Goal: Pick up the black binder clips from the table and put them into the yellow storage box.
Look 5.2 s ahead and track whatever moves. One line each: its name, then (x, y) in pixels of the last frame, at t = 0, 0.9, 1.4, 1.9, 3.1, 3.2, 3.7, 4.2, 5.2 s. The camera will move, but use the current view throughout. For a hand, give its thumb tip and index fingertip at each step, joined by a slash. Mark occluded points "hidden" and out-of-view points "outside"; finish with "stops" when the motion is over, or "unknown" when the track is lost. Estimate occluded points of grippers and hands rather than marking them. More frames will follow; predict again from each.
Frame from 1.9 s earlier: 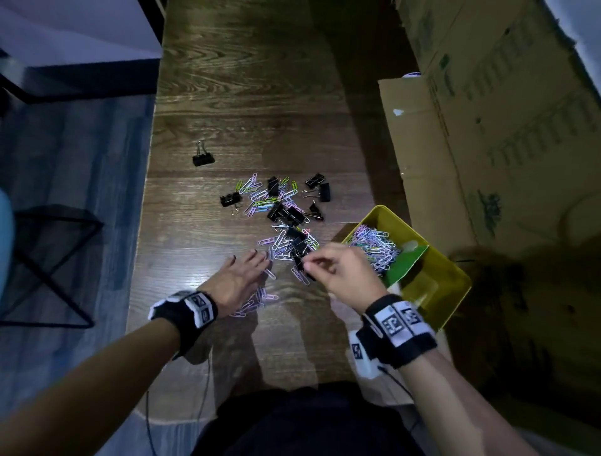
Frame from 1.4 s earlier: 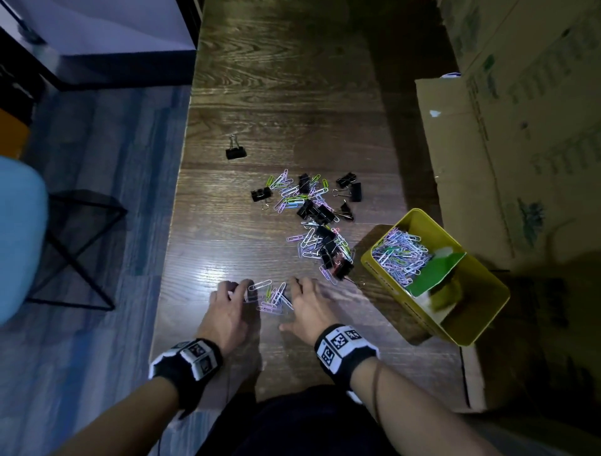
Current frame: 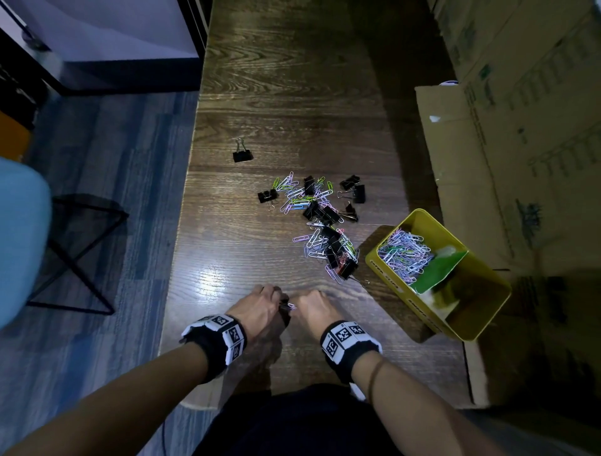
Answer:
small bunch of colored paper clips: (289, 306) (422, 246) (419, 233) hidden hidden hidden hidden hidden hidden
left hand: (283, 313)/(275, 308) (362, 242)/(359, 244) (412, 241)/(413, 241) (285, 269)/(286, 270) (285, 316)/(280, 300) (288, 313)/(286, 302) (363, 243)/(375, 247) (395, 210)/(402, 213) (339, 269)/(340, 248)
right hand: (296, 311)/(297, 308) (402, 252)/(406, 249) (418, 232)/(425, 224) (345, 254)/(344, 243) (298, 314)/(295, 309) (297, 314)/(295, 314) (403, 262)/(404, 244) (425, 248)/(425, 228) (370, 269)/(366, 251)

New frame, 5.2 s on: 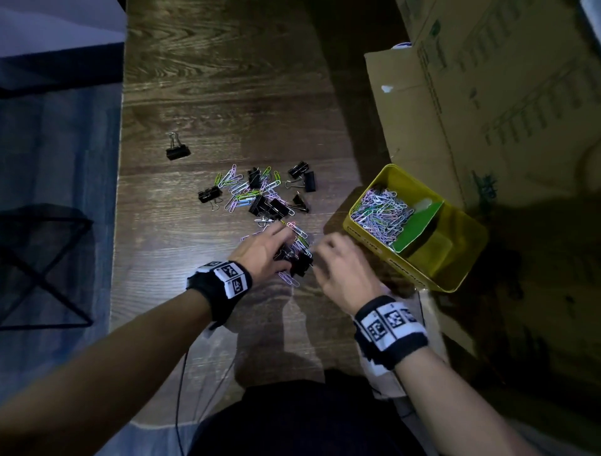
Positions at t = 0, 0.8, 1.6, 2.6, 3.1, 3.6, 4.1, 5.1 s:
black binder clip: (254, 178) (254, 178) (254, 178) (254, 178) (254, 178) (254, 178) (254, 178) (218, 139)
black binder clip: (299, 169) (299, 169) (299, 169) (299, 169) (299, 169) (299, 169) (299, 169) (335, 164)
black binder clip: (309, 181) (309, 181) (309, 181) (309, 181) (309, 181) (309, 181) (309, 181) (340, 173)
black binder clip: (300, 202) (300, 202) (294, 206) (302, 197) (322, 183) (342, 192) stops
black binder clip: (279, 229) (279, 229) (279, 228) (320, 203) (336, 187) (350, 173) stops
black binder clip: (301, 265) (339, 266) hidden hidden hidden (346, 259) stops
black binder clip: (285, 254) (205, 221) (200, 216) stops
black binder clip: (257, 205) (257, 205) (265, 202) hidden hidden (184, 232) stops
black binder clip: (277, 208) (277, 208) (277, 208) (273, 189) (256, 195) (265, 195) (224, 147) (222, 107)
left hand: (290, 267)/(289, 244) (211, 236)/(210, 208) (262, 214)/(278, 203) (267, 193)/(269, 180) (253, 200)/(251, 189) (264, 200)/(260, 189) (220, 145)/(213, 146) (214, 153)/(224, 132)
right hand: (318, 266)/(313, 247) (334, 274)/(339, 256) (286, 234)/(283, 222) (305, 201)/(309, 197) (324, 187)/(336, 181) (267, 204)/(272, 200) (295, 241)/(290, 237) (309, 193)/(322, 164)

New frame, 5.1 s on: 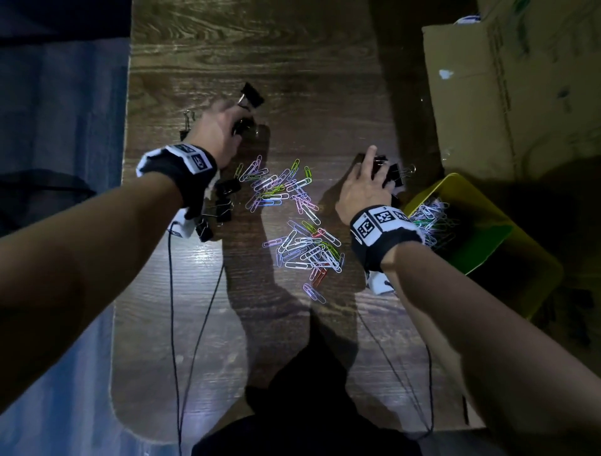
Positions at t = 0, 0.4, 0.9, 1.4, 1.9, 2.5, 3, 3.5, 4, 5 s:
black binder clip: (227, 187) (226, 188) (216, 191) (207, 193) stops
black binder clip: (243, 124) (223, 126) stops
black binder clip: (377, 164) (367, 151) stops
pile of colored paper clips: (307, 249) (307, 249) (307, 249) (325, 254) (333, 262) (319, 282) (317, 302) (314, 294) (305, 301) (331, 328)
left hand: (238, 141)/(250, 116) (228, 196)/(234, 181) (288, 171)/(272, 147) (304, 237)/(301, 204) (327, 248)/(329, 218) (308, 284)/(307, 253) (328, 263)/(325, 232) (303, 304)/(305, 264) (285, 284)/(285, 275) (454, 234)/(457, 224)
right hand: (344, 196)/(361, 163) (310, 236)/(316, 197) (345, 308)/(344, 283) (365, 320)/(358, 314) (331, 292)/(332, 263) (307, 302)/(327, 250) (319, 317)/(336, 270) (317, 303)/(325, 263) (326, 294)/(323, 284) (502, 244)/(522, 223)

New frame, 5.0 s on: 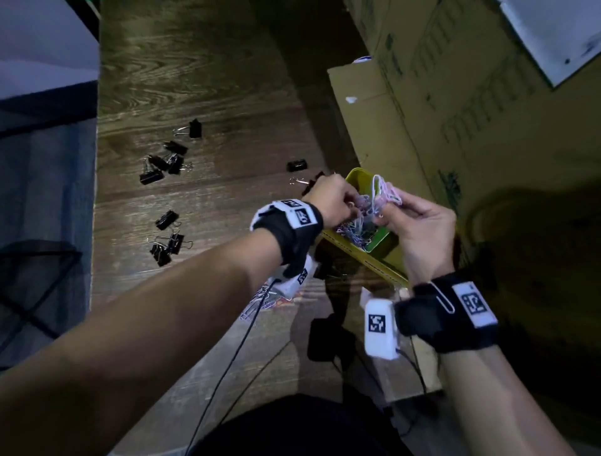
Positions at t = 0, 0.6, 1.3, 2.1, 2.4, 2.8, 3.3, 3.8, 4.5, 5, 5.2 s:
pile of colored paper clips: (266, 300) (266, 300) (250, 293) (247, 294) (243, 288) (242, 278) (366, 196) (348, 217) stops
left hand: (358, 211)/(361, 204) (277, 243)/(285, 230) (254, 309)/(246, 263) (245, 294)/(250, 291) (233, 290)/(236, 280) (235, 260)/(239, 253) (358, 200)/(357, 195) (321, 210)/(328, 208) (240, 317)/(246, 280) (245, 311)/(253, 269) (249, 310)/(261, 283)
right hand: (375, 205)/(383, 186) (348, 203)/(351, 182) (264, 320)/(266, 270) (264, 297)/(261, 293) (265, 293)/(267, 286) (270, 277)/(270, 270) (374, 207)/(385, 201) (358, 198)/(360, 195) (285, 301)/(275, 294) (265, 310)/(262, 268) (264, 304)/(261, 281)

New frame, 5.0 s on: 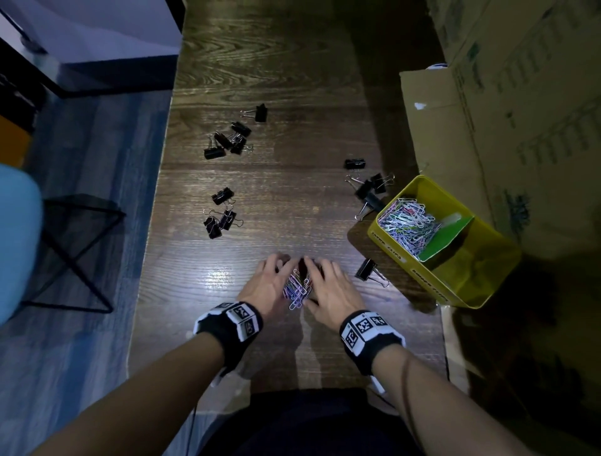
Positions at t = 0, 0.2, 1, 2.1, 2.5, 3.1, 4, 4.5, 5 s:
left hand: (283, 296)/(297, 257) (288, 296)/(302, 273) (284, 292)/(291, 277) (418, 221)/(406, 219) (339, 234)/(333, 250) (290, 311)/(285, 286) (284, 310)/(287, 304) (333, 242)/(337, 243) (411, 210)/(417, 204)
right hand: (304, 299)/(307, 257) (303, 293)/(303, 271) (310, 290)/(308, 284) (433, 206)/(437, 209) (408, 217)/(413, 205) (360, 226)/(359, 222) (310, 310)/(300, 297) (388, 231)/(393, 220) (431, 207)/(434, 193)

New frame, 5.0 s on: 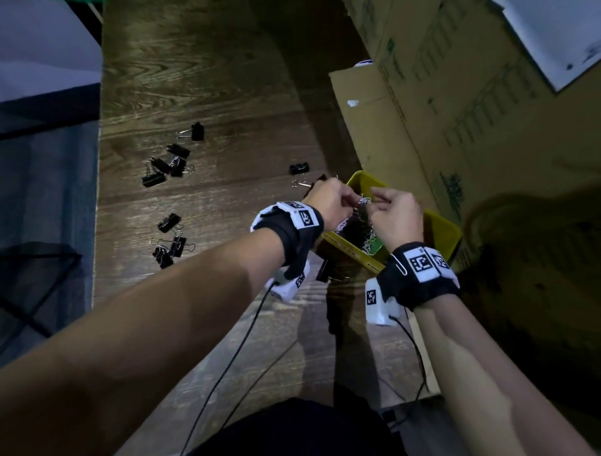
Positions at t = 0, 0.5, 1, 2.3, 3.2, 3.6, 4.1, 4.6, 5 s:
black binder clip: (169, 223) (196, 238) (223, 253) hidden hidden hidden hidden hidden hidden
black binder clip: (300, 168) (300, 168) (300, 168) (286, 204) hidden hidden hidden hidden hidden
black binder clip: (312, 192) (312, 192) (312, 192) (291, 214) hidden hidden hidden hidden hidden
black binder clip: (324, 272) (314, 264) (269, 235) hidden hidden hidden hidden hidden hidden
left hand: (353, 207)/(359, 200) (199, 227)/(200, 202) (237, 250)/(239, 229) (251, 232)/(258, 204) (253, 238)/(259, 221) (260, 303)/(265, 274) (253, 293)/(253, 270) (211, 227)/(215, 257) (265, 289)/(259, 264)
right hand: (371, 202)/(372, 187) (297, 285)/(297, 253) (248, 254)/(258, 219) (265, 223)/(274, 205) (258, 274)/(269, 235) (279, 294)/(278, 262) (298, 262)/(295, 252) (300, 227)/(299, 239) (282, 265)/(264, 244)

